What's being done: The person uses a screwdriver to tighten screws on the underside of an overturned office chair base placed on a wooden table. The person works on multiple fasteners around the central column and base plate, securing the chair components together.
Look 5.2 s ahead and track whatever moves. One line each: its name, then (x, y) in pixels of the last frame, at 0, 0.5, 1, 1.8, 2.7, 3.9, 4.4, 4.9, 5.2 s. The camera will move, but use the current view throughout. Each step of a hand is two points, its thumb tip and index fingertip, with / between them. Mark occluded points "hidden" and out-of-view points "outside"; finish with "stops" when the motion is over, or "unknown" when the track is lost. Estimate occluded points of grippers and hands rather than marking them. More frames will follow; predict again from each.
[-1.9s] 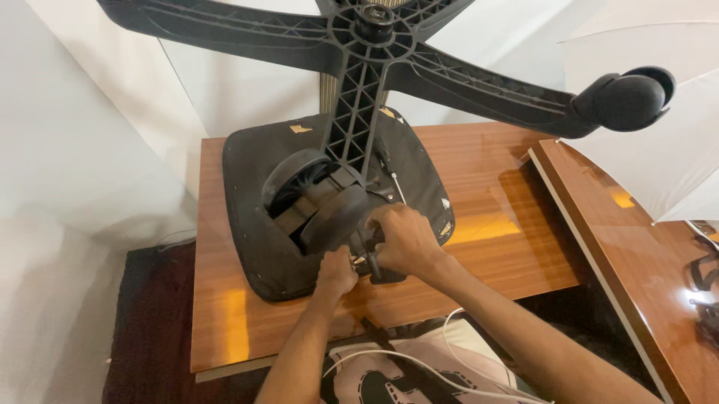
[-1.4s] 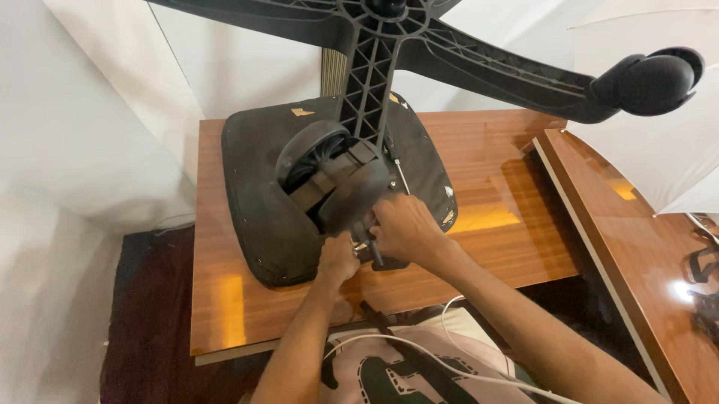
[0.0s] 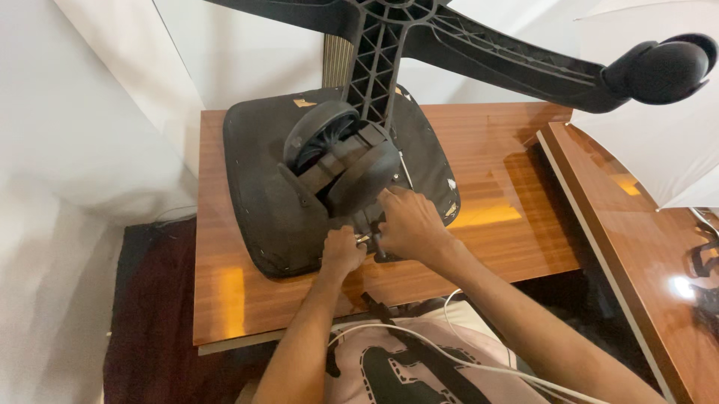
right hand: (382, 228)/(382, 201) (372, 224)/(382, 216) (362, 231)/(383, 219) (369, 225)/(381, 223) (378, 238)/(377, 215) (369, 223)/(387, 225) (380, 241)/(373, 225) (383, 231)/(385, 210) (378, 236)/(376, 219)

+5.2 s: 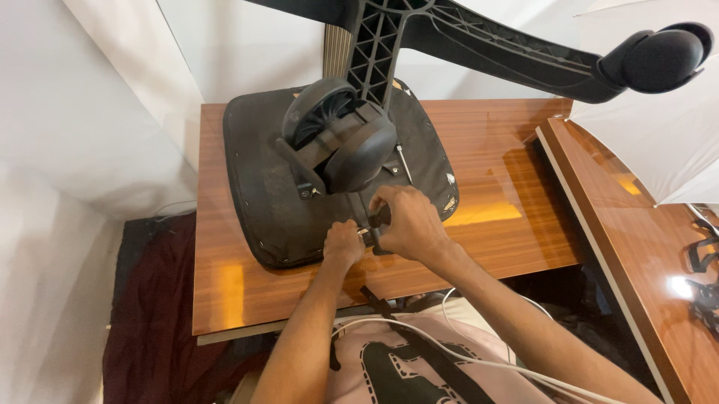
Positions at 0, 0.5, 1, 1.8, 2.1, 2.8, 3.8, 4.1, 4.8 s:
right hand: (380, 226)/(378, 210) (387, 227)/(381, 202) (373, 209)/(389, 207) (375, 218)/(379, 206) (375, 233)/(375, 216) (379, 225)/(379, 216) (366, 212)/(389, 201) (380, 221)/(389, 204) (381, 216)/(382, 195)

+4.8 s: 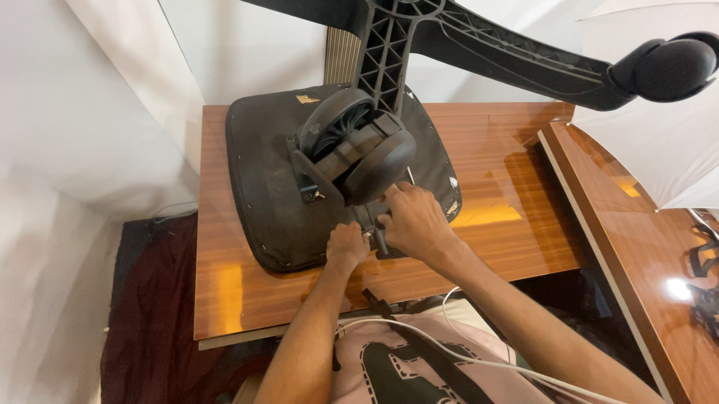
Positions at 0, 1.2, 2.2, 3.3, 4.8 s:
right hand: (385, 218)/(386, 197) (385, 215)/(399, 199) (381, 227)/(383, 213) (369, 224)/(384, 203) (375, 212)/(390, 215)

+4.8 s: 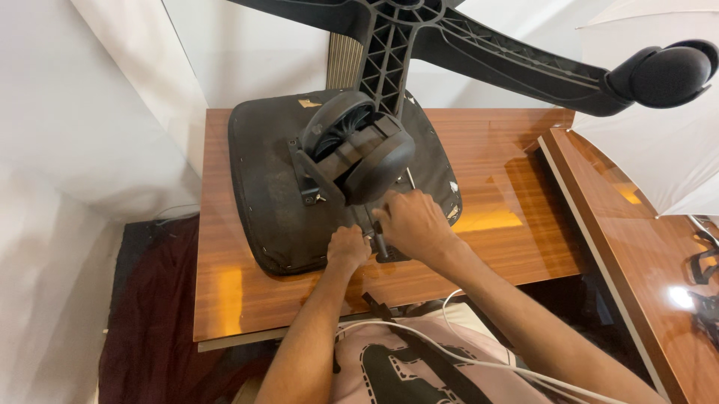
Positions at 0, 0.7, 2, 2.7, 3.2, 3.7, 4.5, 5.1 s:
short black-handled screwdriver: (380, 215) (381, 214) (385, 211) (394, 202) (398, 199) (404, 199) (400, 215) (390, 208)
left hand: (368, 238)/(356, 238) (367, 238)/(355, 238) (367, 242)/(355, 235) (366, 239)/(358, 235) (362, 240)/(361, 232) (361, 229)/(363, 213) (368, 234)/(360, 225) (371, 235)/(359, 231)
right hand: (376, 210)/(391, 214) (376, 214)/(388, 214) (386, 219)/(382, 208) (389, 211)/(397, 189) (386, 207)/(401, 193) (397, 196)/(409, 194) (409, 206)/(404, 189) (393, 208)/(398, 195)

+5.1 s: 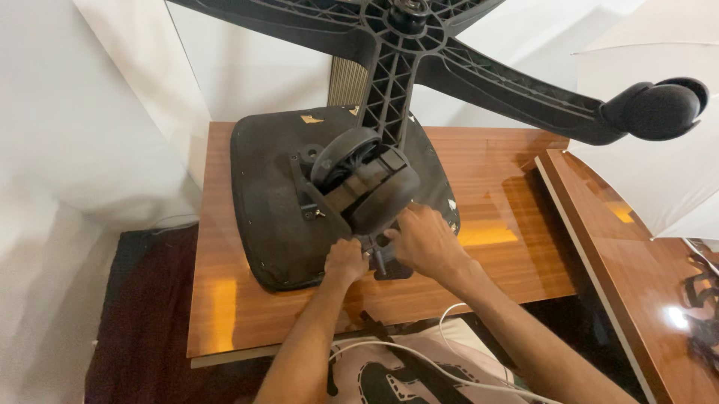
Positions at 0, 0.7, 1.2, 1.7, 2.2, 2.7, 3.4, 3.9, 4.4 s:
right hand: (391, 233)/(396, 220) (386, 226)/(394, 219) (383, 246)/(383, 231) (382, 230)/(393, 229) (378, 246)/(370, 216) (363, 242)/(371, 231) (386, 248)/(380, 229) (382, 240)/(386, 244) (379, 237)/(390, 227)

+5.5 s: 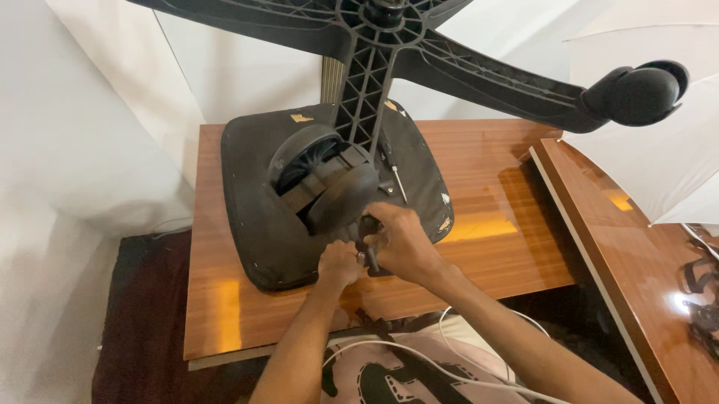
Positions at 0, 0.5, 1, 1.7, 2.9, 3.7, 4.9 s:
short black-handled screwdriver: (368, 227) (371, 238) (425, 200) (432, 194) (431, 210) (421, 206) (418, 210)
left hand: (364, 258)/(351, 255) (367, 266)/(350, 258) (352, 229)/(346, 233) (373, 271)/(355, 234) (340, 269)/(333, 254) (393, 279)/(394, 253) (391, 271)/(391, 236)
right hand: (371, 239)/(365, 219) (372, 251)/(362, 227) (422, 202)/(429, 181) (433, 196)/(443, 182) (426, 206)/(437, 186) (417, 199)/(421, 176) (426, 211)/(416, 190)

